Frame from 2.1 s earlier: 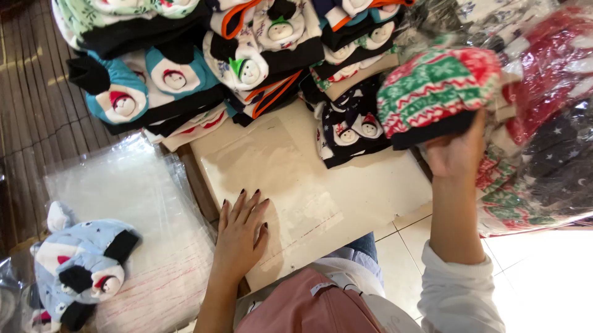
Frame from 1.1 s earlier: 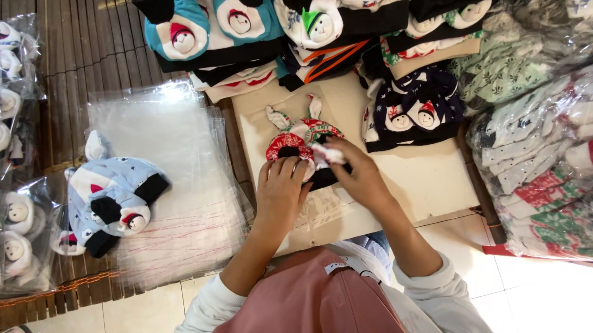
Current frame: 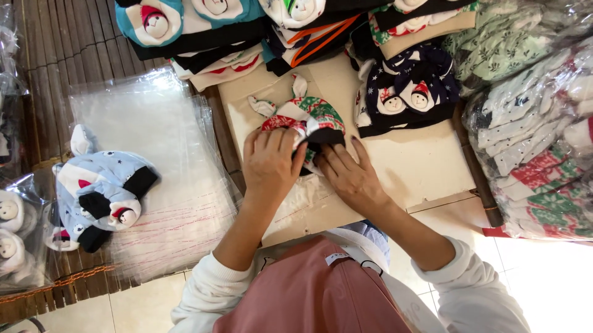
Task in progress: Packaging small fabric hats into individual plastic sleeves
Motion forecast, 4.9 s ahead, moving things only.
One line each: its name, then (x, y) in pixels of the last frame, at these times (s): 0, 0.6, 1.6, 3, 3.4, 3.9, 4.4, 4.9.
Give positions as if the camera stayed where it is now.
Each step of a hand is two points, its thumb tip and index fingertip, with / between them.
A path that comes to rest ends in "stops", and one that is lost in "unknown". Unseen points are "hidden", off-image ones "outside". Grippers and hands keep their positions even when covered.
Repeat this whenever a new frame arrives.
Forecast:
red and green patterned hat: (308, 125) (321, 131) (313, 128) (307, 130) (304, 134) (300, 138) (389, 122) (406, 130)
green patterned bootie: (313, 161) hidden hidden (340, 168) stops
red patterned bootie: (282, 130) (292, 145) (316, 156) (305, 174) (305, 174) hidden hidden hidden
clear plastic sleeve: (296, 176) (296, 176) (296, 176) (296, 176) (296, 176) (296, 176) (296, 176) (305, 159)
left hand: (307, 141)/(295, 130) (302, 174)/(273, 136) (307, 146)/(298, 148) (276, 176)/(289, 162) (286, 170)/(298, 156) (302, 169)/(307, 154) (313, 241)/(308, 198) (290, 194)/(299, 177)
right hand: (324, 162)/(320, 158) (309, 179)/(310, 151) (307, 174)/(312, 166) (344, 145)/(358, 130) (323, 145)/(346, 136) (302, 187)/(306, 153) (399, 150)/(404, 148) (420, 162)/(422, 162)

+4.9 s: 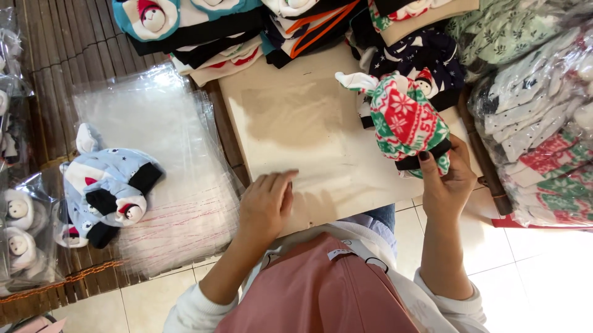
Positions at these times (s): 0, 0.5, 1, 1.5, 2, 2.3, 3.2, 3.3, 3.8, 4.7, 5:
red and green patterned hat: (406, 118) (386, 198) (360, 197) (348, 183) (319, 147) (308, 144) (308, 147) (306, 151) (309, 151) (290, 130) (304, 100)
green patterned bootie: (329, 160) (329, 160) (329, 160) (329, 160) (329, 160) (329, 160) (329, 160) (328, 171) (336, 184) (319, 172) hidden
red patterned bootie: hidden hidden hidden hidden hidden (319, 184) (315, 190) (315, 190) (314, 192) (272, 141) (289, 135)
clear plastic sleeve: (298, 153) (303, 149) (312, 138) (314, 122) (311, 126) (296, 127) (293, 143) (291, 143) (298, 149) (285, 130) (307, 140)
left hand: (290, 189)/(298, 171) (303, 167)/(272, 116) (295, 170)/(288, 130) (303, 171)/(305, 153) (329, 175)/(338, 162) (308, 173)/(313, 160) (304, 204)/(283, 179) (303, 203)/(284, 180) (282, 204)/(280, 184) (193, 93)/(208, 57) (260, 208)/(277, 189)
right hand: (420, 151)/(423, 152) (425, 226)/(424, 208) (394, 223)/(390, 206) (373, 208)/(374, 193) (331, 180)/(339, 171) (317, 191)/(322, 161) (354, 176)/(357, 140) (353, 172)/(349, 146) (356, 179)/(361, 158) (373, 52)/(363, 39) (385, 157)/(380, 160)

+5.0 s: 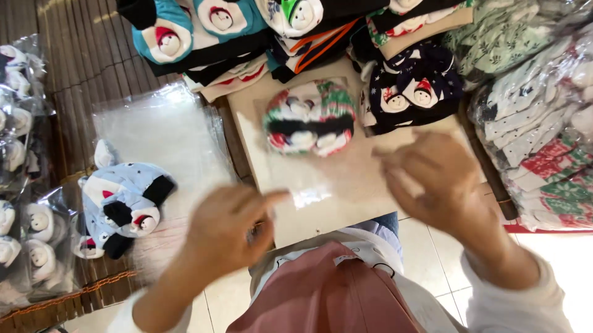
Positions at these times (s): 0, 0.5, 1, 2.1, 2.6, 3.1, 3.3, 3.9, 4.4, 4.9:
red and green patterned hat: (309, 109) (315, 126) (313, 125) (320, 132) (301, 147) (27, 152) outside outside outside outside
green patterned bootie: (332, 142) (334, 162) (333, 161) (344, 167) (330, 185) (63, 195) outside outside outside outside
red patterned bootie: (295, 142) (306, 163) (303, 163) (311, 170) (295, 195) (99, 211) outside outside outside outside
clear plastic sleeve: (310, 139) (317, 152) (316, 149) (320, 142) (299, 154) (29, 162) outside outside outside outside
left hand: (268, 212)/(284, 193) (274, 194)/(277, 182) (275, 189)/(278, 184) (283, 165)/(270, 151) (274, 177)/(272, 161) (56, 216)/(62, 216) outside outside outside (172, 192)/(141, 166)
right hand: (386, 162)/(381, 164) (375, 167)/(373, 166) (376, 166)/(373, 162) (364, 154)/(366, 136) (355, 170)/(357, 143) (340, 171)/(334, 156) (348, 172)/(341, 162) (351, 172)/(346, 163) (352, 170)/(347, 162) (232, 207)/(222, 183)

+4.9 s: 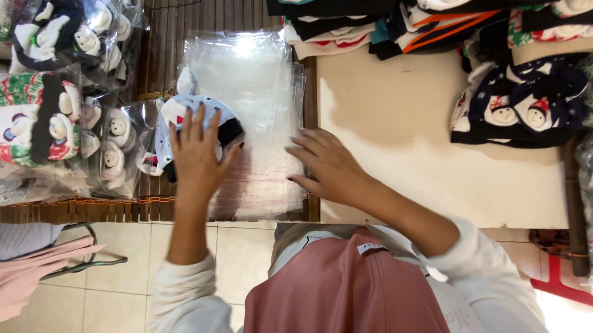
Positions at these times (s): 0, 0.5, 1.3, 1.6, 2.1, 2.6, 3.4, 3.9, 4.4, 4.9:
light blue hat with booties: (193, 132) (183, 135) (206, 136) stops
clear plastic sleeve: hidden (250, 134) (363, 151) (372, 146) stops
navy star-patterned hat: (521, 106) (521, 106) (521, 106) (521, 106) (545, 98) (528, 126) (386, 145) (387, 142) (400, 132) (401, 130)
navy snowman bootie: (538, 107) (538, 107) (538, 107) hidden hidden hidden (420, 137) (479, 164) (485, 167) (413, 155)
navy snowman bootie: (500, 105) (500, 105) (500, 105) (500, 105) hidden hidden (356, 150) hidden hidden hidden
left hand: (235, 143)/(216, 109) (172, 139)/(176, 130) (364, 185)/(371, 159) (353, 173)/(373, 150) (356, 172)/(376, 151) (359, 161)/(364, 130) (361, 171)/(370, 151) (381, 181)/(385, 155) (392, 127)/(386, 124) (401, 146)/(397, 136)
right hand: (292, 177)/(288, 151) (244, 157)/(242, 149) (430, 166)/(417, 154) (462, 142)/(516, 93) (574, 112)/(586, 98) (529, 170)/(540, 152) (450, 147)/(449, 144) (492, 177)/(487, 164) (470, 174)/(464, 180) (425, 148)/(420, 159)

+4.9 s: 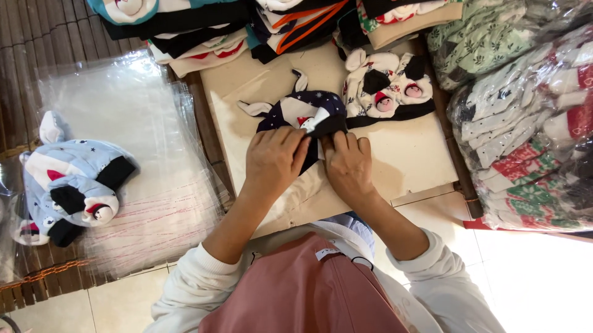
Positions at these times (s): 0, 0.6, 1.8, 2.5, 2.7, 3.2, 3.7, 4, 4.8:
navy star-patterned hat: (304, 125) (309, 126) (316, 120) (310, 120) (310, 116) (309, 119) (307, 121) (309, 122) (299, 132)
navy snowman bootie: hidden (291, 164) (334, 154) (320, 160) (317, 162) (307, 166) (307, 166) (307, 166) hidden
left hand: (310, 141)/(304, 132) (300, 182)/(265, 133) (297, 144)/(295, 140) (295, 159)/(297, 150) (288, 156)/(293, 146) (292, 167)/(291, 153) (286, 171)/(290, 157) (265, 166)/(291, 143) (294, 156)/(301, 137)
right hand: (331, 137)/(331, 148) (296, 183)/(289, 159) (324, 159)/(333, 158) (300, 168)/(297, 161) (299, 169)/(293, 157) (337, 159)/(337, 151) (347, 144)/(356, 117) (335, 131)/(355, 120) (308, 166)/(311, 143)

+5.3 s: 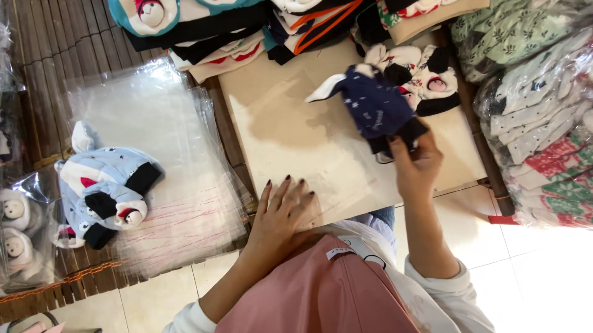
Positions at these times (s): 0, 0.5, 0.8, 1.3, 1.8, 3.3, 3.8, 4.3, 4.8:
clear plastic sleeve: (301, 148) (298, 155) (299, 147) (306, 137) (306, 128) (315, 131) (336, 112) (322, 147) (327, 141)
navy star-patterned hat: (382, 109) (423, 121) (423, 156) (343, 189) (362, 163) (330, 151) (344, 145) (324, 159) (336, 160)
left hand: (319, 233)/(314, 194) (295, 192)/(299, 176) (296, 164)/(296, 153) (305, 159)/(287, 123) (305, 169)/(311, 142) (352, 193)/(365, 182) (348, 197)/(341, 165) (285, 187)/(274, 158) (308, 191)/(280, 155)
right hand: (389, 140)/(395, 134) (435, 152)/(439, 149) (435, 179)/(440, 175) (372, 212)/(370, 191) (380, 191)/(382, 171) (355, 181)/(353, 173) (377, 172)/(364, 169) (342, 204)/(338, 181) (325, 211)/(327, 174)

